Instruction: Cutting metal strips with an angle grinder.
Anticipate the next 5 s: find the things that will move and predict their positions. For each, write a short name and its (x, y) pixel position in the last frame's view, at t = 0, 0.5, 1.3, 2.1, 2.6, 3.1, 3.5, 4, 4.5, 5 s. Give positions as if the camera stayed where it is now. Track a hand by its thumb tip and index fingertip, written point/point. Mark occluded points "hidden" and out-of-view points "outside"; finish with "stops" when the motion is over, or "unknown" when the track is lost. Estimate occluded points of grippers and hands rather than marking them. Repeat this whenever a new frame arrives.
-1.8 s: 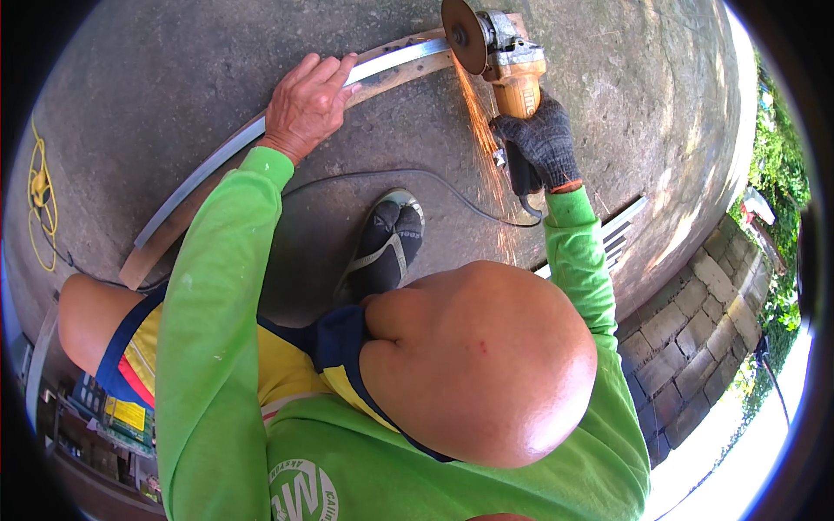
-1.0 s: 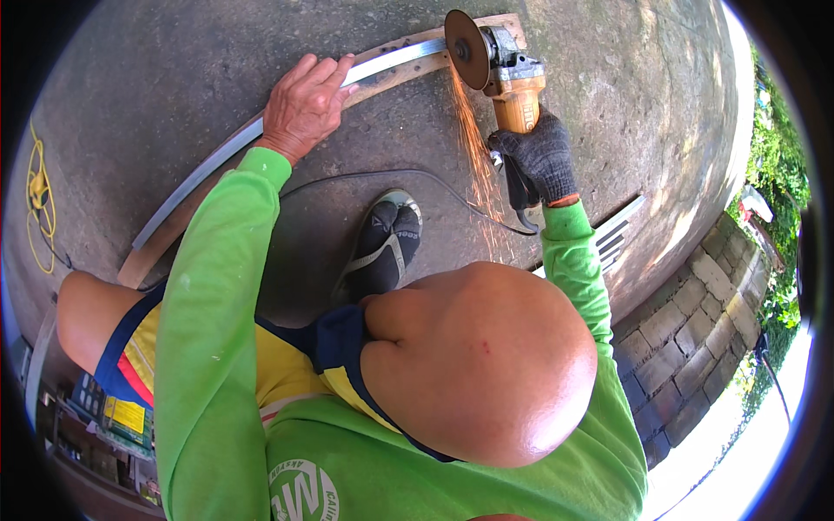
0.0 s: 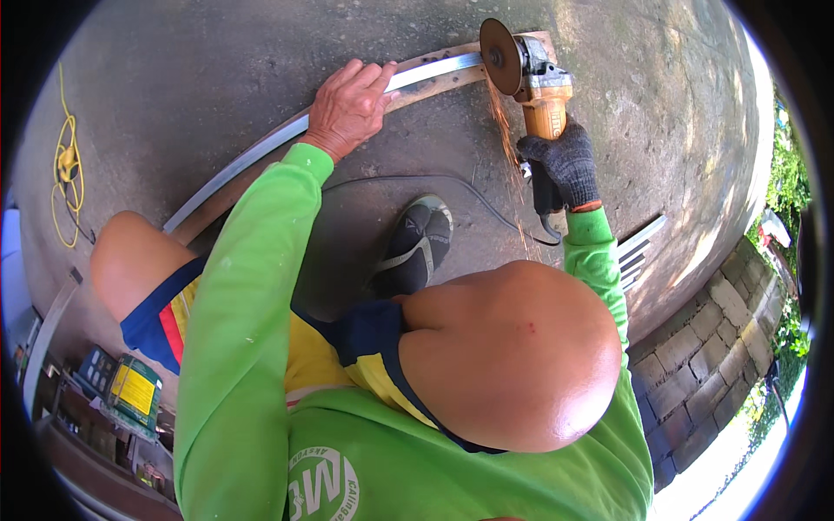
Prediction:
orange angle grinder: (542, 106) (539, 113) (525, 112) (523, 115) (520, 105) (521, 106) (524, 113) (523, 106) stops
long metal strip: (297, 126) (280, 143) stops
left hand: (392, 93)/(397, 62) (362, 109)/(367, 71) (373, 106)/(378, 65) (369, 103)/(354, 95) stops
right hand: (520, 141)/(537, 123) (514, 153)/(530, 130) (501, 153)/(519, 130) (501, 154)/(522, 130) (498, 146)/(520, 121) (499, 146)/(518, 120) (504, 153)/(523, 128) (501, 148)/(521, 124) stops

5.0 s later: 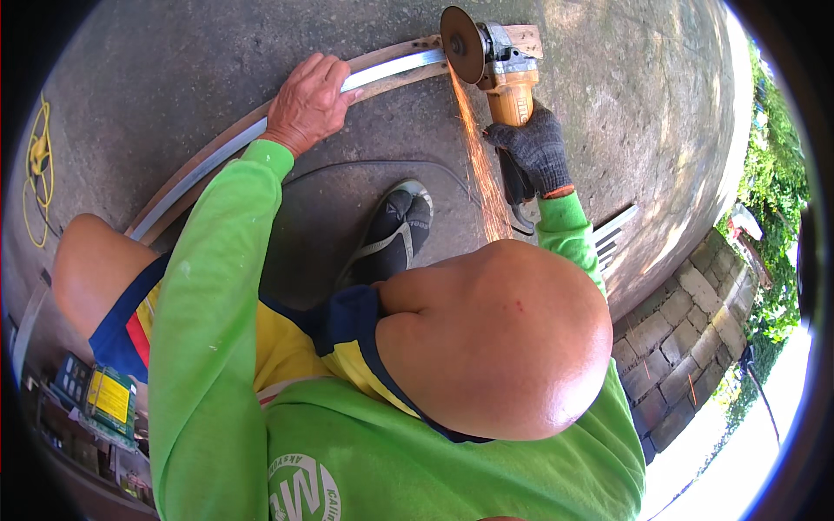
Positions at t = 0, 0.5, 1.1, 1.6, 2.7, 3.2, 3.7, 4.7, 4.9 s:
orange angle grinder: (508, 92) (510, 98) (510, 98) (510, 95) (513, 103) (513, 102) (511, 99) (536, 126) (544, 133)
long metal strip: (261, 128) (260, 128) (260, 128) (262, 127) (262, 126) (261, 125) (261, 125) (271, 108) (277, 112)
right hand: (485, 132)/(505, 112) (486, 139)/(505, 115) (486, 137)/(507, 115) (486, 136)/(505, 116) (489, 141)/(508, 122) (488, 142)/(507, 120) (488, 138)/(506, 115) (507, 156)/(515, 147) (517, 161)/(517, 149)

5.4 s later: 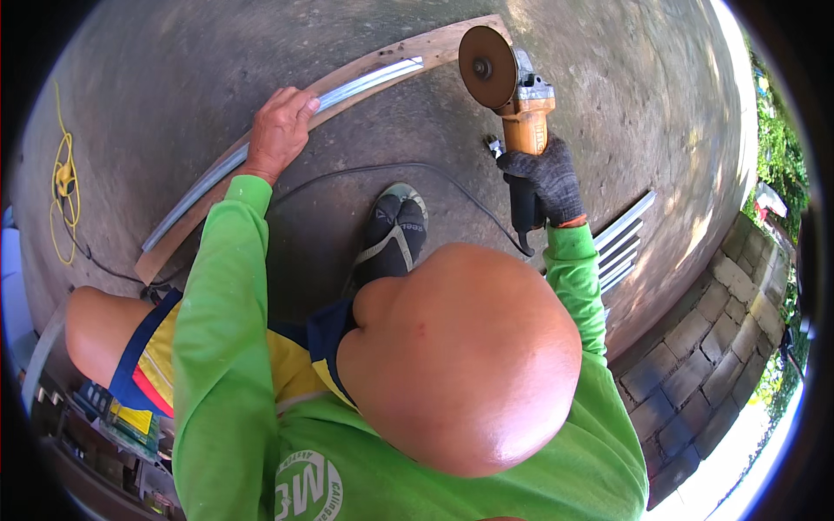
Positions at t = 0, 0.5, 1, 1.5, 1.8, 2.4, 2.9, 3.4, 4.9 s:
orange angle grinder: (523, 121) (504, 99) (480, 68) (480, 62) (479, 61) (479, 59) (478, 60) (480, 64) (605, 165)
long metal strip: (263, 137) (251, 148) (248, 149) (246, 148) (244, 150) (242, 153) (243, 151) (245, 150) (279, 133)
left hand: (317, 106)/(312, 92) (318, 118)/(307, 106) (317, 119)/(298, 111) (320, 120)/(298, 115) (320, 120)/(297, 114) (320, 122)/(297, 115) (320, 122)/(297, 115) (321, 121)/(299, 112) (447, 222)/(500, 206)
right hand: (500, 159)/(510, 140) (498, 142)/(505, 115) (495, 114)/(493, 75) (499, 108)/(494, 68) (496, 105)/(493, 70) (497, 99)/(491, 64) (497, 101)/(492, 66) (498, 105)/(493, 71) (583, 162)/(569, 150)

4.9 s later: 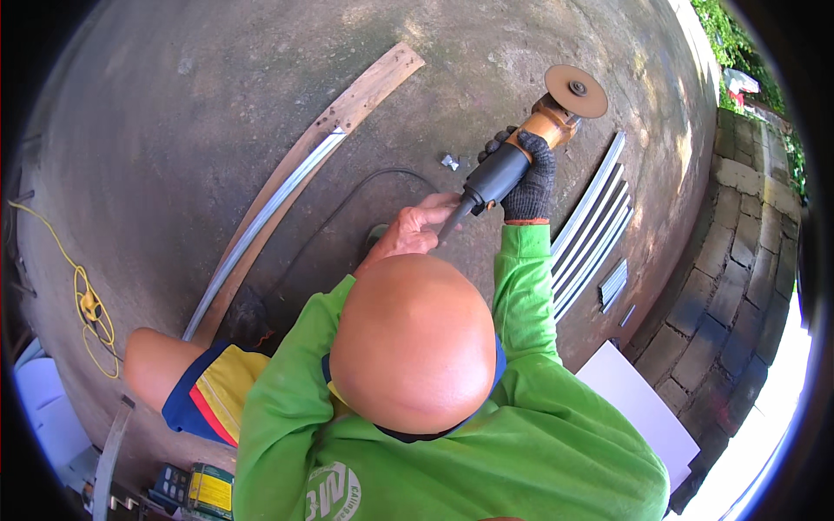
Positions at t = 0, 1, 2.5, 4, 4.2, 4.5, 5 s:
orange angle grinder: (541, 132) hidden (520, 231) stops
long metal strip: (258, 223) (258, 223) (250, 204) (256, 224) (260, 220) (261, 221) (280, 217)
short metal strip: hidden hidden hidden hidden hidden (651, 213) (446, 120)
left hand: (426, 240)/(466, 208) (742, 428)/(735, 432) (251, 220)/(237, 203) (245, 218)/(231, 211) (256, 217)/(246, 210) (277, 209)/(266, 200) (311, 189)/(297, 181)
right hand: (525, 137)/(511, 131) (460, 147)/(448, 138) (585, 287)/(595, 291) (591, 282)/(596, 273) (610, 277)/(608, 273) (643, 241)/(632, 219) (460, 152)/(454, 147)

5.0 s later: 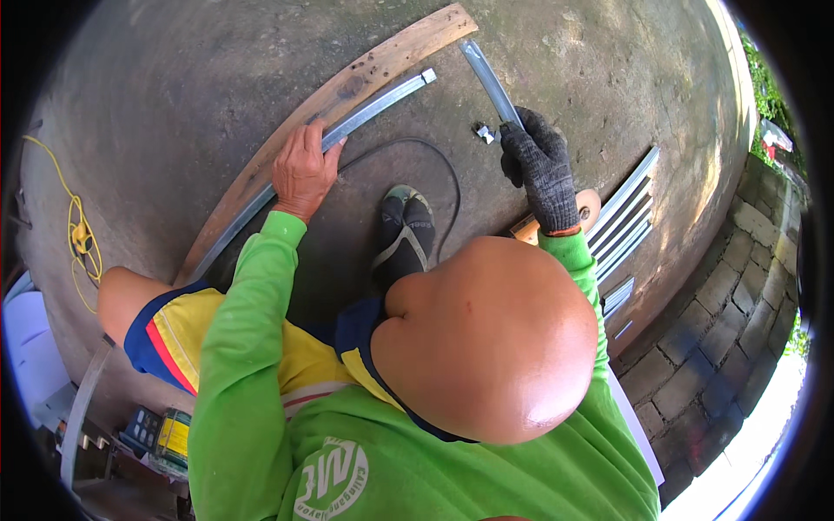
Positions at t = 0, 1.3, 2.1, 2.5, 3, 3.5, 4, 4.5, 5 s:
long metal strip: (297, 164) (308, 164) (329, 180) (323, 174) (312, 179) (322, 90) (311, 98) (309, 104) (320, 84)
short metal strip: (496, 94) (490, 136) (493, 150) (495, 171) (498, 166) (655, 132) (669, 124) (658, 124) (617, 134)
left hand: (336, 140)/(322, 129) (358, 149)/(335, 142) (388, 171)/(354, 184) (384, 157)/(350, 184) (382, 163)/(343, 188) (386, 85)/(351, 87) (372, 85)/(352, 72) (373, 86)/(354, 74) (378, 74)/(357, 62)
right hand: (506, 129)/(499, 124) (485, 179)/(503, 172) (489, 189)/(506, 184) (489, 206)/(505, 203) (495, 199)/(509, 206) (654, 153)/(651, 156) (675, 125)/(670, 130) (680, 141)/(673, 142) (633, 150)/(623, 153)

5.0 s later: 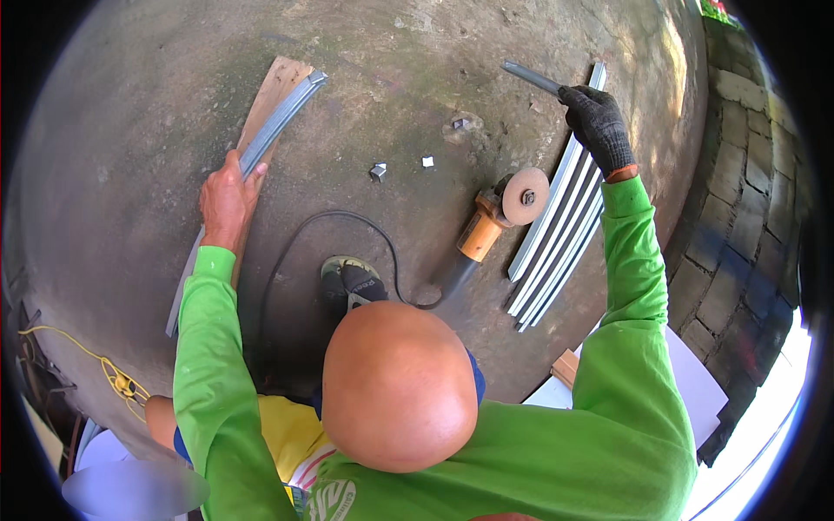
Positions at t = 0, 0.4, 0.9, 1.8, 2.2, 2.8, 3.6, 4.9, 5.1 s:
long metal strip: (232, 184) (247, 245) (251, 268) (256, 278) (251, 265) (253, 265) (251, 265) (232, 234) (234, 234)
short metal strip: (540, 81) (465, 134) (351, 221) (422, 157) (420, 184) (417, 193) (409, 245) (399, 219) (399, 219)
left hand: (262, 164)/(239, 163) (285, 212)/(263, 214) (282, 230)/(272, 254) (297, 251)/(281, 265) (301, 245)/(274, 249) (291, 248)/(266, 240) (286, 245)/(260, 237) (243, 209)/(225, 204) (244, 210)/(226, 198)
right hand: (566, 92)/(557, 100) (492, 196)/(462, 169) (397, 224)/(396, 196) (424, 200)/(445, 186) (428, 221)/(449, 211) (422, 240)/(434, 237) (421, 273)/(429, 265) (472, 242)/(498, 227) (469, 239)/(485, 230)

